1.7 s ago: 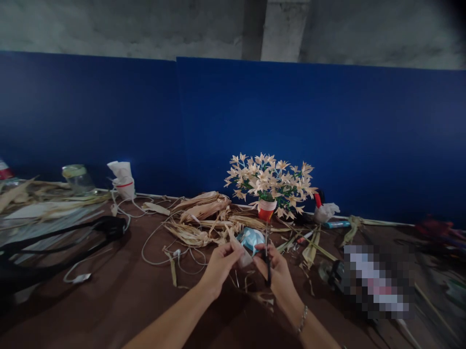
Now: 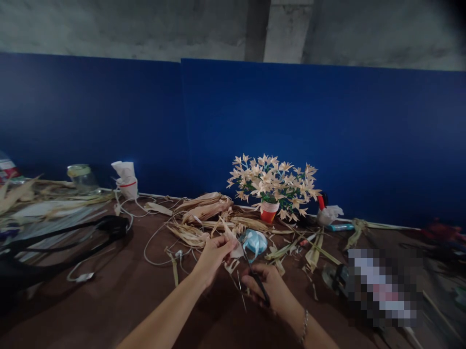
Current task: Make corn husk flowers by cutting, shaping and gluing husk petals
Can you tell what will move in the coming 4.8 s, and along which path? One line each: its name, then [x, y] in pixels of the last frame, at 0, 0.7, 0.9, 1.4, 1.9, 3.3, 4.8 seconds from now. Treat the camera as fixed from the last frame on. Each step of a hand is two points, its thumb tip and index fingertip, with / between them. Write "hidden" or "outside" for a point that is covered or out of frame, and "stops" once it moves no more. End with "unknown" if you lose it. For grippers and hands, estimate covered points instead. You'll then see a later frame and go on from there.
left hand: [238, 240]/[236, 249] [234, 238]/[239, 237] [235, 238]/[239, 238] [235, 240]/[236, 242] [234, 238]/[235, 239] [232, 236]/[231, 232] [230, 238]/[227, 237]
right hand: [242, 276]/[244, 280] [243, 281]/[244, 284] [243, 283]/[244, 287] [244, 287]/[244, 291] [242, 291]/[243, 291] [244, 284]/[247, 289] [245, 280]/[247, 277]

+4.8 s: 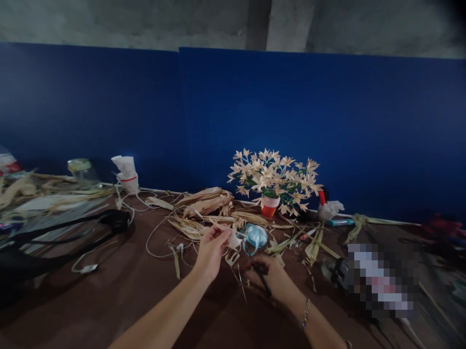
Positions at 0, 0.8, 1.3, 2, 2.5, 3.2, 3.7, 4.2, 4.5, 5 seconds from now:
black-handled scissors: [257, 269] [267, 255] [263, 256] [252, 271] stops
small corn husk piece: [230, 238] [245, 252] [228, 237] [225, 233] [232, 239] stops
left hand: [230, 232]/[227, 231] [247, 248]/[243, 249] [229, 231]/[227, 228] [225, 227]/[223, 230] [233, 233]/[231, 236] [233, 232]/[230, 235] [233, 231]/[230, 235] [233, 232]/[232, 235] stops
right hand: [245, 273]/[247, 270] [251, 257]/[258, 247] [250, 262]/[254, 253] [240, 275]/[241, 276] [239, 270]/[240, 274] [240, 269]/[242, 275] stops

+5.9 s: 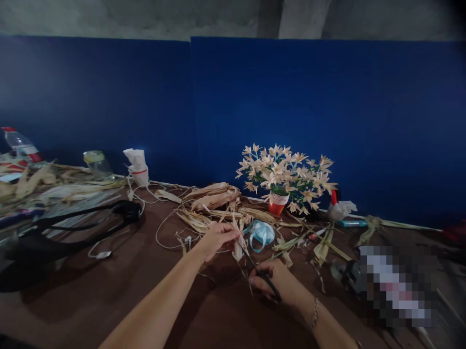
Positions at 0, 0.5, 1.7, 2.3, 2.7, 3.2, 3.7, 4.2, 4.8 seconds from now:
small corn husk piece: [238, 241] [239, 234] [241, 232] [242, 232] [246, 236] [247, 236] [236, 231] [242, 238] [242, 239]
left hand: [241, 233]/[243, 240] [239, 225]/[243, 229] [240, 226]/[241, 228] [242, 229]/[240, 229] [248, 235]/[243, 231] [243, 229]/[242, 233] [236, 224]/[233, 226] [242, 233]/[239, 235] [243, 234]/[240, 238]
right hand: [249, 280]/[252, 285] [249, 279]/[249, 279] [248, 275]/[252, 277] [248, 272]/[252, 271] [248, 270]/[252, 269] [248, 271]/[251, 269] [260, 278]/[260, 279] [258, 278]/[258, 283] [257, 278]/[260, 285]

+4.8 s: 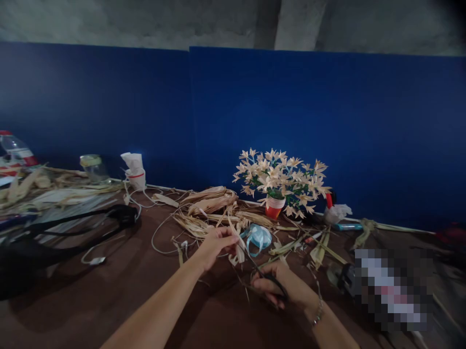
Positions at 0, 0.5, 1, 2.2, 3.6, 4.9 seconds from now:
black-handled scissors: [261, 272] [261, 273] [273, 259] [272, 260] [269, 260] [273, 258]
small corn husk piece: [238, 243] [237, 243] [249, 249] [233, 227] [251, 256] [247, 246]
left hand: [239, 238]/[236, 242] [237, 236]/[236, 239] [248, 242]/[245, 243] [231, 228]/[231, 230] [257, 260]/[255, 263] [244, 237]/[242, 242]
right hand: [253, 282]/[255, 290] [255, 285]/[256, 286] [257, 254]/[263, 246] [258, 257]/[259, 250] [254, 266]/[259, 249] [258, 256]/[259, 251]

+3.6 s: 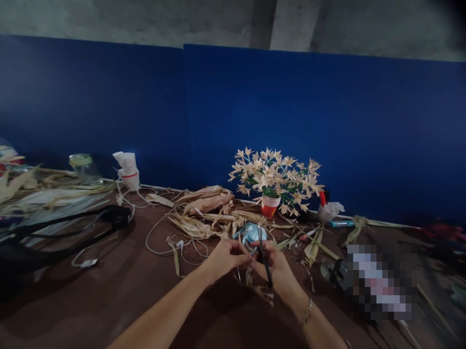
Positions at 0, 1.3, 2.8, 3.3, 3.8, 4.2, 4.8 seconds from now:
black-handled scissors: [264, 258] [268, 255] [252, 266] [252, 267] [253, 269] [253, 272] [253, 273]
small corn husk piece: [247, 254] [242, 245] [234, 239] [233, 240] [232, 244] [232, 239] [232, 239]
left hand: [253, 258]/[250, 261] [240, 236]/[238, 241] [233, 228]/[237, 229] [235, 228]/[239, 230] stops
right hand: [249, 264]/[254, 247] [253, 254]/[255, 249] [240, 269]/[243, 275] [242, 273]/[247, 281] [245, 280]/[247, 282] stops

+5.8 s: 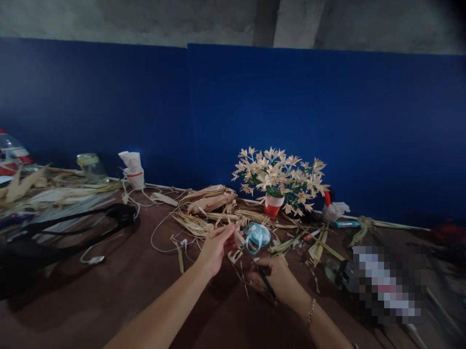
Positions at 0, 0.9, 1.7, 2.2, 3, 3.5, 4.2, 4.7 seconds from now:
black-handled scissors: [259, 269] [257, 270] [263, 264] [266, 254] [270, 254] [262, 265] [263, 268] [262, 269]
small corn husk piece: [237, 237] [239, 239] [234, 235] [250, 250] [254, 256] [237, 240] [237, 245] [237, 248]
left hand: [235, 227]/[238, 227] [234, 231]/[236, 227] [231, 228]/[233, 226] [256, 252]/[255, 244] [253, 247]/[250, 249] [237, 230]/[236, 233] [238, 235]/[238, 235] [240, 237]/[239, 238]
right hand: [251, 276]/[252, 280] [244, 273]/[248, 277] [250, 268]/[254, 265] [252, 261]/[257, 250] [255, 258]/[261, 248] [258, 279]/[257, 278] [259, 279]/[258, 285] [257, 279]/[258, 286]

